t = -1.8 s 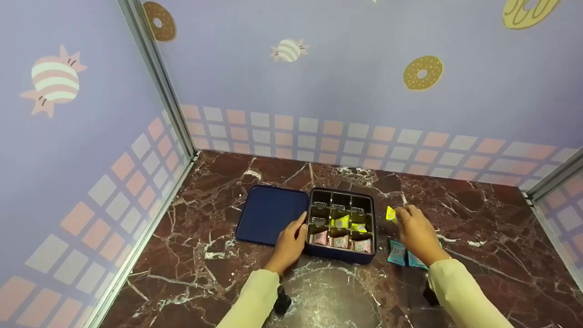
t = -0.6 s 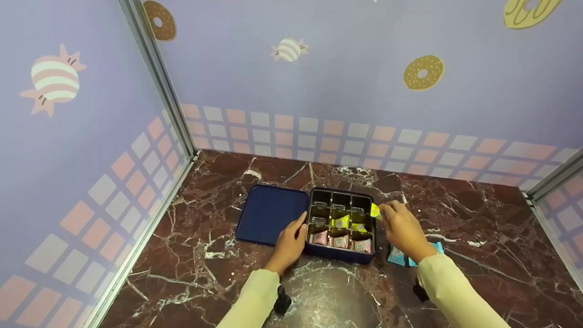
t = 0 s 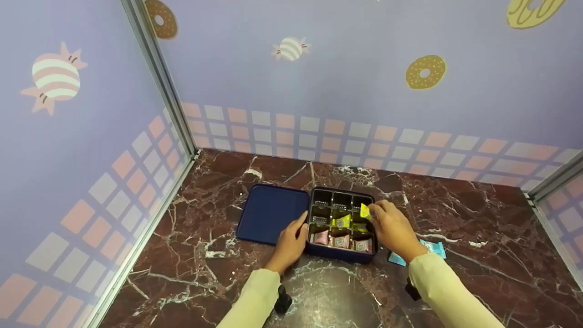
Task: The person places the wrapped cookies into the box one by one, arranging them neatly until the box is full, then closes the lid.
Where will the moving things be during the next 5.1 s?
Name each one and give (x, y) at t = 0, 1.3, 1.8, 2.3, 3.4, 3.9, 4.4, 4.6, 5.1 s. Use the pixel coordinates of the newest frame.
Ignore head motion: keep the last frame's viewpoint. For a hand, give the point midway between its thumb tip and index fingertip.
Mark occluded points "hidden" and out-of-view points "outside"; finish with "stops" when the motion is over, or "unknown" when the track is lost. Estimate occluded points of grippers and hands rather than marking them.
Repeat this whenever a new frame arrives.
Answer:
yellow wrapped cookie: (365, 211) (344, 211) (337, 211) (328, 212) (318, 212) (315, 213) stops
right hand: (365, 209) (344, 209) (338, 209) (329, 209) (321, 213) (317, 212) stops

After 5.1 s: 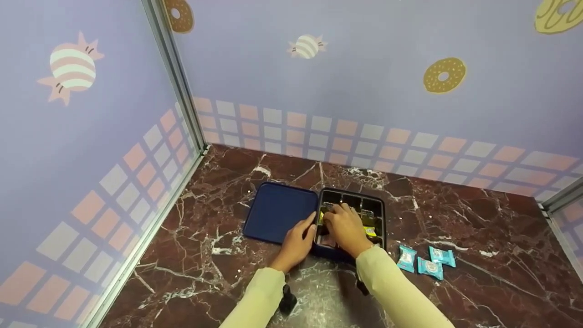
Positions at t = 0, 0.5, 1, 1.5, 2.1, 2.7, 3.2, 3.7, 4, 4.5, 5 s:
right hand: (322, 215) (323, 213) (330, 210) (342, 208) (360, 206) (387, 212) (403, 228) (405, 247) (402, 247) stops

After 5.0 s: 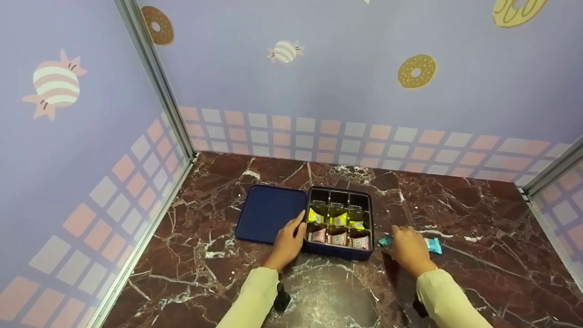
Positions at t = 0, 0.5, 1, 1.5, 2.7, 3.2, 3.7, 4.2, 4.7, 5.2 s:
blue wrapped cookie: (386, 241) (385, 241) (386, 236) (385, 229) (376, 219) (371, 215) (366, 212) (363, 210) (361, 209) (358, 206)
right hand: (386, 238) (388, 242) (389, 236) (388, 229) (376, 218) (370, 212) (365, 210) (362, 208) stops

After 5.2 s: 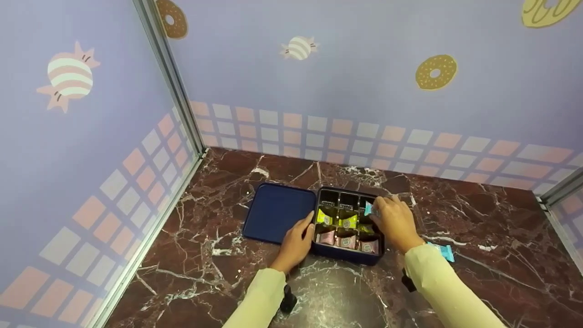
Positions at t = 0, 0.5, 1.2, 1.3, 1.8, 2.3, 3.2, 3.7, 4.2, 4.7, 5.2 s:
right hand: (369, 209) (366, 207) (368, 208) (367, 207) (366, 205) (365, 207) (370, 204) (376, 206) (382, 208) (385, 210) (398, 217)

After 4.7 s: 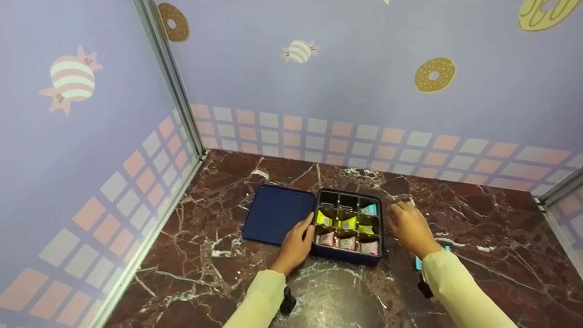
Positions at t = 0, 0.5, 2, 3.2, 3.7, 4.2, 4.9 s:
blue wrapped cookie: (419, 263) (419, 263) (419, 263) (425, 263) (424, 260) (422, 252) (417, 245)
right hand: (385, 212) (397, 218) (415, 241) (420, 261) (420, 260) (417, 251) (413, 242)

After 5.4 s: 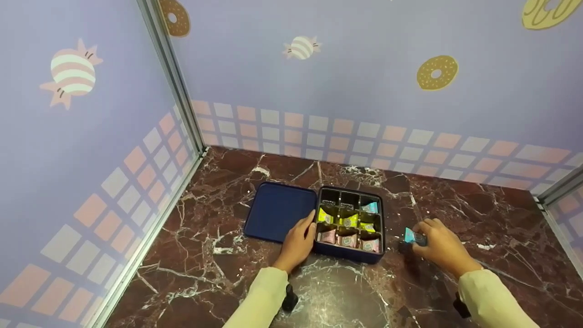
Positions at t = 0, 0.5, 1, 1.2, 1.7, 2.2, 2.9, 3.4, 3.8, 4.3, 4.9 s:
blue wrapped cookie: (414, 238) (411, 234) (406, 229) (404, 227) (398, 222) (391, 218) (379, 213) (371, 211) (368, 209) (362, 207) (356, 204)
right hand: (412, 237) (408, 232) (402, 226) (399, 223) (392, 219) (385, 215) (374, 210) (368, 209) (366, 209) (360, 208) (354, 204)

